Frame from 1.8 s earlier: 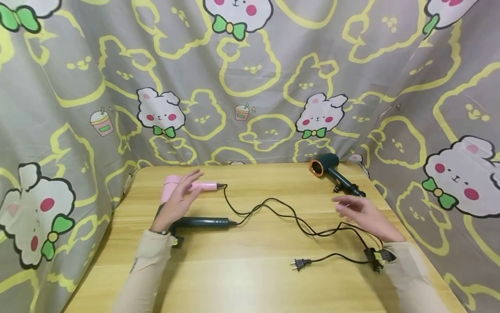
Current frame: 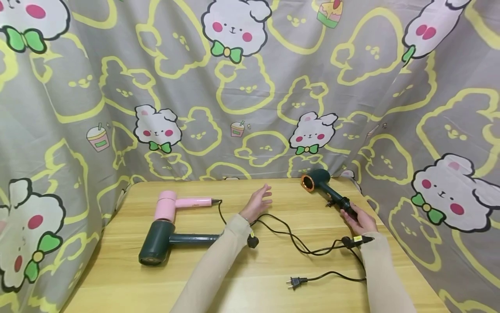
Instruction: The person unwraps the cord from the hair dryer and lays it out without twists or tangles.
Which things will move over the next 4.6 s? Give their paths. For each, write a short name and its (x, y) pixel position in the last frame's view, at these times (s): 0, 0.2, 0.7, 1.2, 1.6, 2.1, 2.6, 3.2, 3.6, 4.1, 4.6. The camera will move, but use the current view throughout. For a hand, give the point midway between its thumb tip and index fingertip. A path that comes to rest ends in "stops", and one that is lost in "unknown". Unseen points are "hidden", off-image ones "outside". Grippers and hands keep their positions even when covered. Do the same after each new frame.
dark green hair dryer with copper ring and black cord: (325, 187) (323, 189) (312, 201) (310, 201) (306, 200) (289, 196) (267, 192) (246, 189) (236, 188) (232, 188) (227, 191)
left hand: (269, 187) (271, 187) (279, 188) (290, 192) (286, 191) (269, 190) (245, 189) (219, 192) (209, 192) (207, 192) (209, 195)
right hand: (351, 205) (352, 208) (354, 212) (350, 208) (345, 208) (328, 198) (305, 192) (286, 187) (277, 186) (275, 186) (269, 187)

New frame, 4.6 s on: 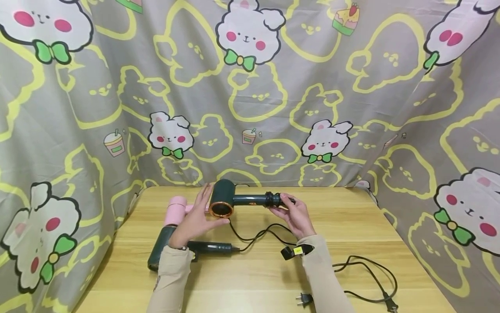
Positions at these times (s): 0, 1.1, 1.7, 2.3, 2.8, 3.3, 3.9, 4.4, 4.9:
dark green hair dryer with copper ring and black cord: (237, 199) (225, 208) (221, 210) (225, 212) (229, 217) (230, 219) (230, 221) (225, 216) (220, 211)
left hand: (219, 202) (221, 211) (217, 213) (219, 215) (224, 219) (226, 221) (227, 222) (222, 218) (217, 214)
right hand: (280, 196) (268, 202) (270, 203) (266, 208) (262, 219) (268, 211) (279, 200) (270, 202) (260, 215)

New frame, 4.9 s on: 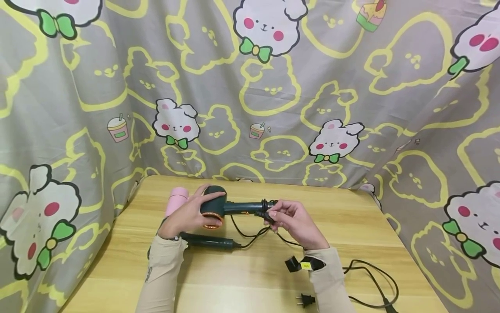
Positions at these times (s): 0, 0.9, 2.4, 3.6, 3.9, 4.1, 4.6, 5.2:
right hand: (270, 215) (257, 244) (273, 229) (302, 197) (303, 195) (303, 194) (300, 196) (296, 201)

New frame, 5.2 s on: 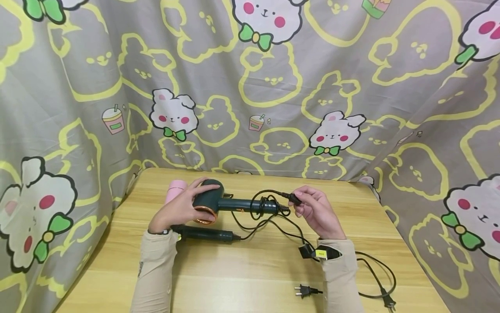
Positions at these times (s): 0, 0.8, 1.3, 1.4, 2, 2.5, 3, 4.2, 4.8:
right hand: (296, 195) (287, 208) (288, 221) (288, 223) (286, 222) (290, 210) (293, 197) (297, 188) (291, 202)

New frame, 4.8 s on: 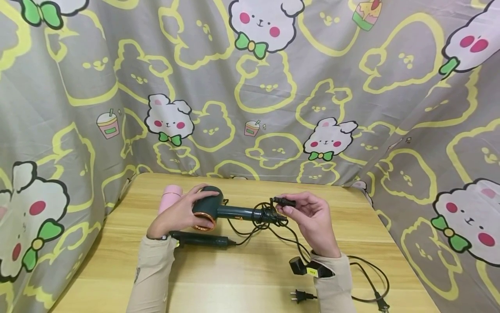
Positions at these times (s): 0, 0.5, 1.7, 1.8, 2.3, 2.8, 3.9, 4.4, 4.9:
dark green hair dryer with copper ring and black cord: (221, 211) (218, 208) (212, 204) (212, 204) (215, 205) (218, 209) (221, 213) (219, 210) (215, 207)
left hand: (216, 212) (212, 209) (205, 205) (205, 205) (207, 206) (213, 209) (216, 213) (214, 211) (208, 208)
right hand: (286, 206) (280, 224) (286, 246) (286, 243) (283, 223) (286, 207) (287, 197) (281, 210) (281, 223)

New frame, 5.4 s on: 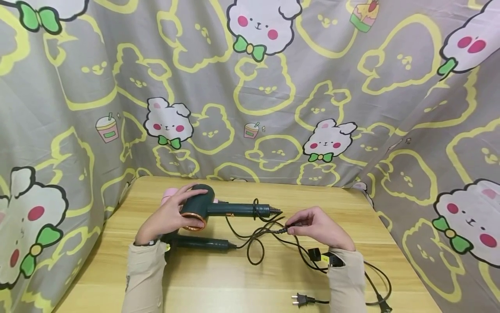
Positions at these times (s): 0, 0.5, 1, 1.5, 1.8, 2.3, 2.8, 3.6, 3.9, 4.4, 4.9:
dark green hair dryer with copper ring and black cord: (213, 209) (214, 209) (219, 214) (227, 219) (229, 221) (230, 221) (227, 217) (219, 210) (214, 207) stops
left hand: (206, 209) (206, 210) (213, 215) (220, 219) (223, 220) (223, 219) (220, 216) (210, 210) (206, 208) (202, 206) (201, 206)
right hand: (287, 230) (283, 226) (280, 213) (286, 200) (284, 197) (270, 205) (259, 220) (251, 238) (251, 239) (258, 233) (264, 226)

